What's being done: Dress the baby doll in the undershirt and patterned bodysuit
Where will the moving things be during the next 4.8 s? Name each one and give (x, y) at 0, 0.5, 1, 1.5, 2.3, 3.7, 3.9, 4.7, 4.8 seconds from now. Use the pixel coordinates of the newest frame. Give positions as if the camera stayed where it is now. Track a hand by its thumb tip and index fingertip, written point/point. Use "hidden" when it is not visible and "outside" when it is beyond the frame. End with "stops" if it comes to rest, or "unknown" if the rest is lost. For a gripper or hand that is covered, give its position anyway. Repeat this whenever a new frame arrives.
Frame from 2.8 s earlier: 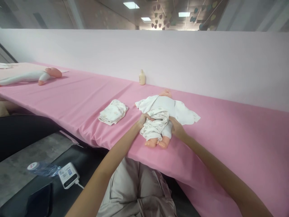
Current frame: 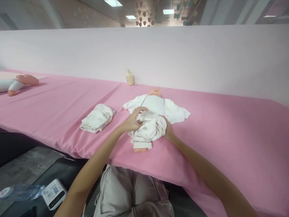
white patterned baby pants: (149, 129) (150, 132) (148, 131) (148, 135) (149, 130) (151, 128) (151, 126) stops
left hand: (145, 126)/(149, 113) (152, 133)/(159, 134) (159, 139)/(161, 140) (161, 146)/(161, 150) (150, 108)/(147, 115) (145, 103)/(144, 107) (143, 101)/(141, 106) unknown

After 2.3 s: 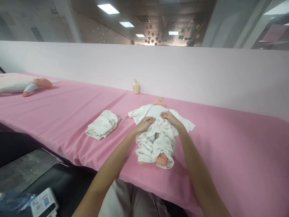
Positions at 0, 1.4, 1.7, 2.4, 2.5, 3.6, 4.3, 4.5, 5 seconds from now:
white long-sleeved baby shirt: (160, 113) (160, 113) (160, 113) (160, 113) (160, 113) (167, 114) (159, 117) stops
left hand: (156, 118)/(152, 124) (150, 113)/(149, 117) (148, 110)/(146, 115) unknown
right hand: (162, 117)/(163, 119) (171, 118)/(172, 124) (169, 115)/(172, 118) (171, 114)/(168, 119) (170, 114)/(167, 118) (174, 107)/(174, 104) (161, 108)/(163, 111) (161, 109)/(162, 110) (160, 106)/(160, 107)

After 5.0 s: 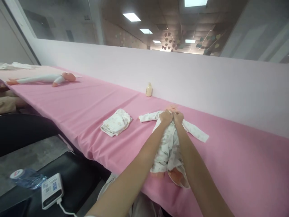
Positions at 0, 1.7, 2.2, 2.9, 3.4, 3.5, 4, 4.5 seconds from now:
white long-sleeved baby shirt: (172, 122) (175, 124) (174, 125) (173, 124) (178, 128) stops
left hand: (170, 112)/(168, 113) (170, 113)/(171, 108) (170, 112)/(168, 108) (168, 114)/(169, 111) (172, 120)/(172, 120) (173, 120)/(173, 120) (174, 121)/(176, 119) (174, 120)/(174, 120)
right hand: (173, 112)/(172, 113) (175, 113)/(171, 113) (172, 113)/(170, 113) (172, 112)/(171, 113) (176, 122)/(176, 120) stops

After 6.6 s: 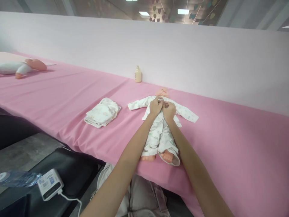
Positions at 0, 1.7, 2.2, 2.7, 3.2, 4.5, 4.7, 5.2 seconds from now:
right hand: (165, 104)/(163, 105) (165, 103)/(165, 104) (164, 110)/(164, 106) (166, 114)/(165, 110) (171, 110)/(168, 110) (166, 111)/(167, 109) (166, 111)/(167, 109) (165, 111)/(165, 111)

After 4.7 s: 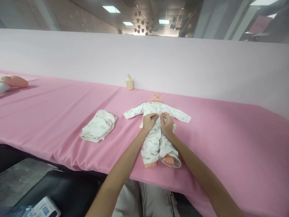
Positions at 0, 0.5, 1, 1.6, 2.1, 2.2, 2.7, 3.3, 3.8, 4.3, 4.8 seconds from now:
left hand: (158, 116)/(159, 115) (157, 116)/(157, 112) (158, 116)/(157, 113) (156, 117)/(157, 113) (158, 117)/(155, 111) (158, 118)/(156, 110) (156, 117)/(156, 115) (158, 126)/(158, 125) (154, 117)/(155, 121) (154, 114)/(153, 118) (156, 102)/(157, 103)
right hand: (162, 116)/(162, 114) (161, 116)/(161, 116) (160, 117)/(160, 117) (160, 118)/(160, 119) (161, 116)/(163, 116) (161, 116)/(162, 115) (161, 122)/(157, 115) (164, 120)/(161, 115) (153, 109)/(152, 109) (157, 104)/(155, 103) (159, 104)/(159, 102)

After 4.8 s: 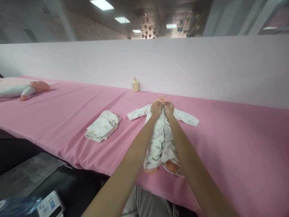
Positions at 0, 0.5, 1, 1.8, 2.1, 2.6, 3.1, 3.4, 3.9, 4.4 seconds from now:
left hand: (160, 104)/(161, 105) (160, 104)/(161, 105) (158, 106)/(159, 104) (161, 111)/(162, 112) (161, 111)/(161, 113) (162, 111)/(163, 112) (161, 119)/(162, 119) (161, 119)/(162, 120) (161, 119)/(164, 119) (163, 121)/(163, 120)
right hand: (163, 106)/(164, 104) (163, 106)/(164, 104) (167, 109)/(165, 106) (164, 112)/(164, 111) (165, 112)/(164, 111) (165, 113)/(162, 112) (165, 121)/(164, 121) (165, 121)/(165, 121) (163, 122)/(163, 122) (167, 121)/(165, 121)

